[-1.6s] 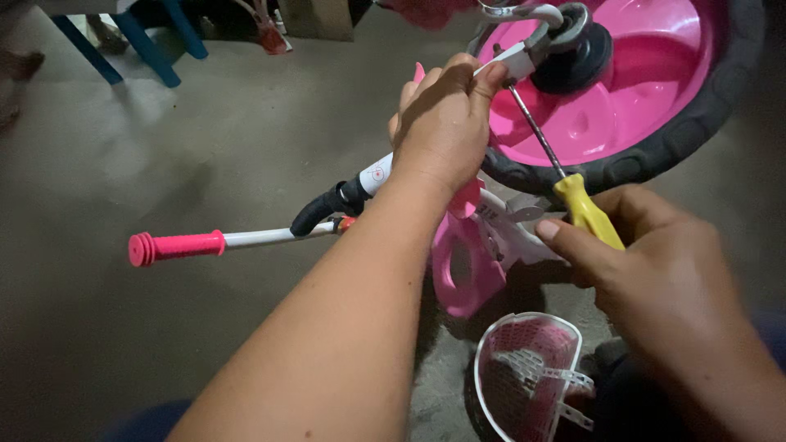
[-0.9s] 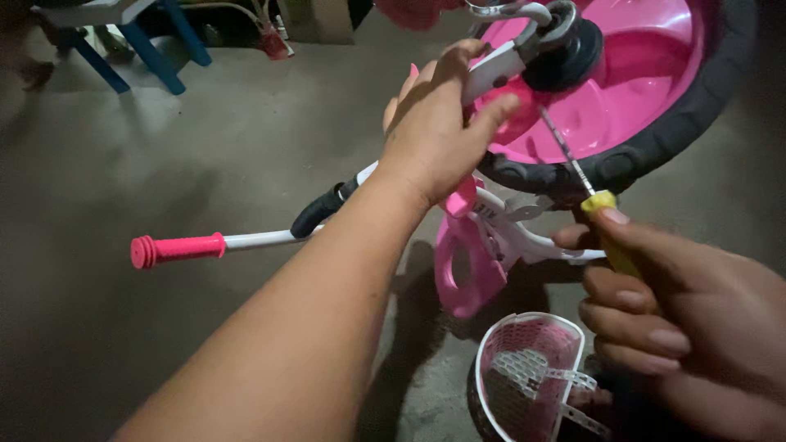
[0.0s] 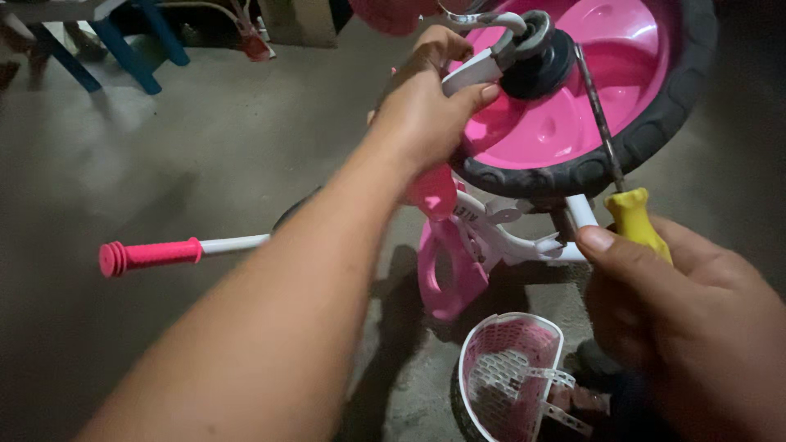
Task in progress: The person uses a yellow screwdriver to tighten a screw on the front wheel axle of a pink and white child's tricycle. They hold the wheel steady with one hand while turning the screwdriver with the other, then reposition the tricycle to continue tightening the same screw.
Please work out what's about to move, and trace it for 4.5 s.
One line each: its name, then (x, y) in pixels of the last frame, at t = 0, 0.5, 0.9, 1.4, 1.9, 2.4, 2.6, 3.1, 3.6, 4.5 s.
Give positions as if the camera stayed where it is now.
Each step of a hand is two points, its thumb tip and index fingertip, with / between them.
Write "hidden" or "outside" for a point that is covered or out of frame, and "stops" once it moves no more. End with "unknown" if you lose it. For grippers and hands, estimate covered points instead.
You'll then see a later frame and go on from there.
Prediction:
yellow-handled screwdriver: (625, 200) (632, 200) (607, 211) (593, 215) (577, 215) (577, 211) (577, 208) (569, 213) stops
pink and white tricycle: (467, 169) (461, 168) (457, 167) (457, 174) (449, 178) (455, 179) (451, 175) (450, 180) (452, 175) (471, 171)
left hand: (497, 89)/(466, 46) (459, 61)/(463, 55) (469, 33)/(471, 65) (475, 38)/(481, 59) (458, 43)/(460, 63) (471, 38)/(471, 56) (469, 40)/(474, 54) (465, 62)/(477, 69) (481, 50)/(475, 71) (485, 64)/(476, 45)
right hand: (597, 236)/(602, 262) (602, 237)/(602, 255) (585, 257)/(583, 269) (570, 265)/(578, 252) (563, 263)/(566, 256) (560, 255)/(563, 251) (561, 255)/(565, 253) (553, 256)/(554, 258) (551, 260)/(557, 257) (554, 261)/(561, 269)

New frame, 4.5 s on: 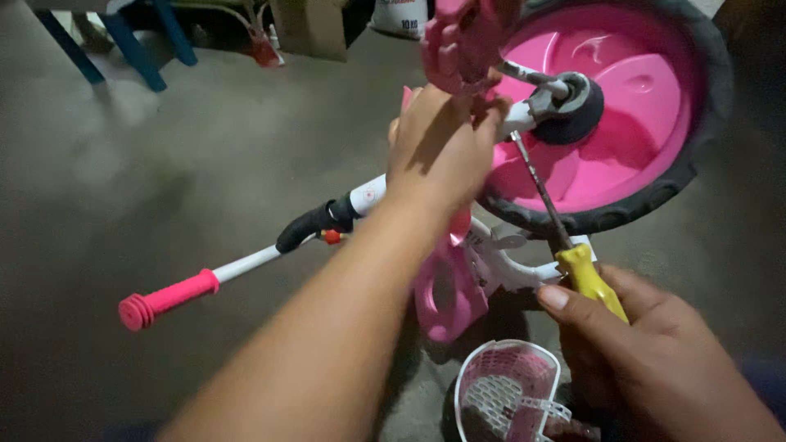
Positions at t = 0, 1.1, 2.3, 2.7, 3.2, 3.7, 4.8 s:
yellow-handled screwdriver: (572, 253) (575, 249) (547, 233) (530, 233) (548, 233) (538, 232) (537, 220)
pink and white tricycle: (481, 206) (478, 207) (473, 205) (469, 201) (467, 201) (465, 202) (464, 195)
left hand: (501, 107)/(494, 88) (495, 126)/(494, 84) (485, 77)/(477, 83) (480, 78)/(474, 85) (487, 78)/(486, 95) (485, 78)/(482, 85) (481, 75)/(477, 79)
right hand: (558, 300)/(563, 307) (560, 295)/(559, 302) (528, 258)/(526, 261) (515, 254)/(517, 248) (549, 259)/(533, 258) (540, 259)/(530, 259) (537, 249)/(509, 255)

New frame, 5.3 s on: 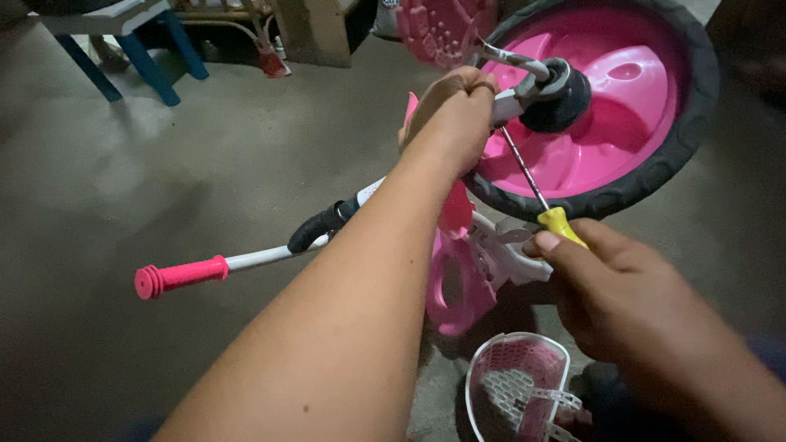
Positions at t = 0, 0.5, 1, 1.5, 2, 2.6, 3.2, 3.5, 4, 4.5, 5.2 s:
yellow-handled screwdriver: (553, 217) outside outside (773, 68) hidden hidden hidden hidden (643, 197) (668, 197) (644, 152)
pink and white tricycle: (476, 196) (549, 211) (511, 212) (483, 193) (467, 203) (456, 203) (458, 237) (458, 235) (473, 211) (462, 206) (457, 231)
left hand: (489, 80)/(489, 91) (568, 157)/(483, 82) (506, 182)/(451, 106) (419, 175)/(403, 94) (448, 145)/(417, 113) (267, 185)/(247, 183) (327, 269)/(286, 222) (405, 245)/(374, 180) (447, 176)/(402, 125) (423, 137)/(393, 109) (510, 184)/(426, 80)
right hand: (549, 243)/(538, 258) outside (774, 68)/(730, 62) (731, 87)/(694, 107) (623, 153)/(612, 156) (581, 182)/(566, 173) (591, 151)/(580, 149) (581, 138)/(570, 141) (621, 205)/(613, 211) (643, 211)/(627, 211) (607, 158)/(591, 165)

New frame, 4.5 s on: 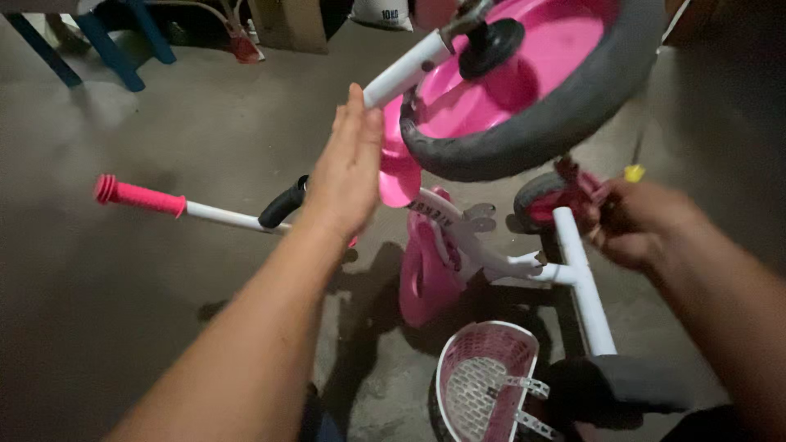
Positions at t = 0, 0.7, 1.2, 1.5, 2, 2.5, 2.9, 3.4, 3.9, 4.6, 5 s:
yellow-handled screwdriver: (634, 173) (606, 127) (545, 90) (505, 63) (455, 131) (371, 205) (362, 196) (360, 198) (339, 199) (355, 201) (352, 199)
pink and white tricycle: (427, 187) (417, 211) (381, 197) (360, 193) (355, 197) (339, 199) (332, 200) (327, 202) (319, 199) (322, 203) (331, 198)
left hand: (378, 113)/(351, 87) (461, 159)/(362, 46) (367, 152)/(306, 94) (315, 148)/(248, 98) (295, 147)/(245, 109) (299, 144)/(245, 106) (303, 142)/(240, 101) (306, 139)/(246, 104) (306, 138)/(248, 106) (298, 132)/(245, 100) (283, 137)/(235, 112)
right hand: (609, 188)/(594, 189) (571, 133)/(555, 141) (515, 104)/(517, 115) (473, 83)/(472, 94) (423, 145)/(443, 134) (367, 219)/(379, 219) (357, 210)/(370, 209) (356, 214)/(374, 218) (331, 206)/(329, 225) (342, 213)/(361, 216) (350, 217)/(357, 214)

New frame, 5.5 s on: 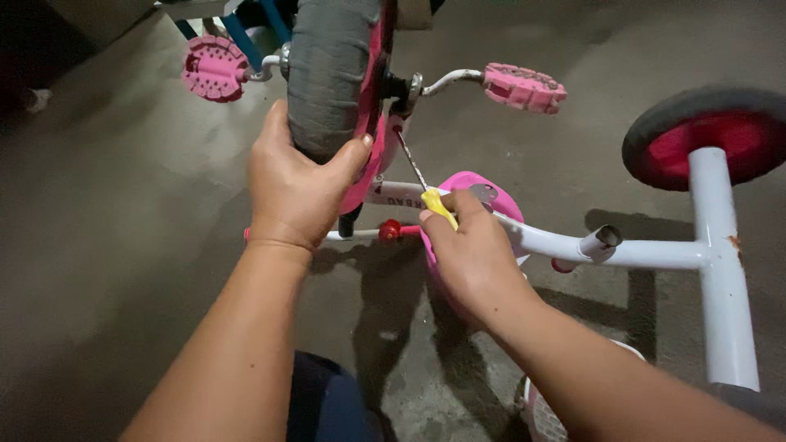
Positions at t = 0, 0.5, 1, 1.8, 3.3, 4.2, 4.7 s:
left hand: (364, 136)/(322, 110) (363, 136)/(324, 111) (365, 135)/(327, 111) (372, 137)/(329, 109) (376, 169)/(339, 122) stops
right hand: (427, 211)/(438, 201) (432, 215)/(440, 209) (417, 211)/(415, 225) (410, 217)/(450, 208) (411, 220)/(435, 220) (418, 214)/(433, 219) (413, 217)/(436, 211)

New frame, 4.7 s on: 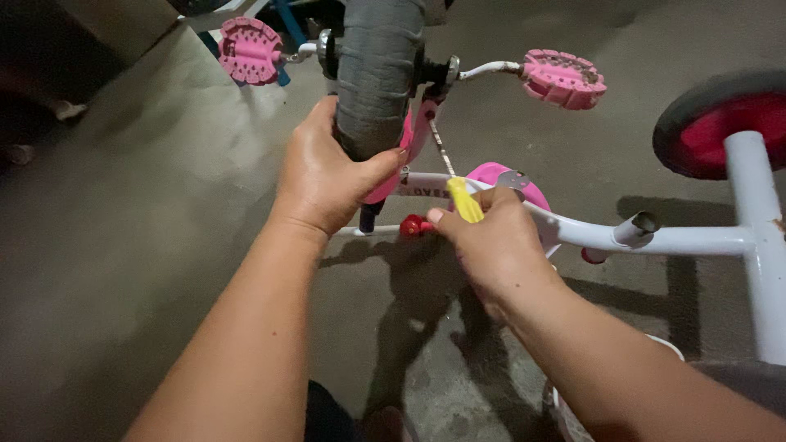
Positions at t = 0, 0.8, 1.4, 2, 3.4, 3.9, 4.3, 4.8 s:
yellow-handled screwdriver: (456, 185) (448, 187) (459, 182) (447, 187) (475, 187) (478, 189) (470, 177) (470, 183)
left hand: (400, 156)/(364, 115) (408, 150)/(368, 115) (409, 150)/(368, 115) (409, 145)/(368, 114) (413, 134)/(364, 112) stops
right hand: (437, 209)/(461, 202) (431, 199)/(435, 211) (444, 201)/(472, 196) (451, 200)/(432, 221) (470, 209)/(497, 209) (474, 209)/(497, 213) (468, 199)/(492, 196) (471, 204)/(495, 210)

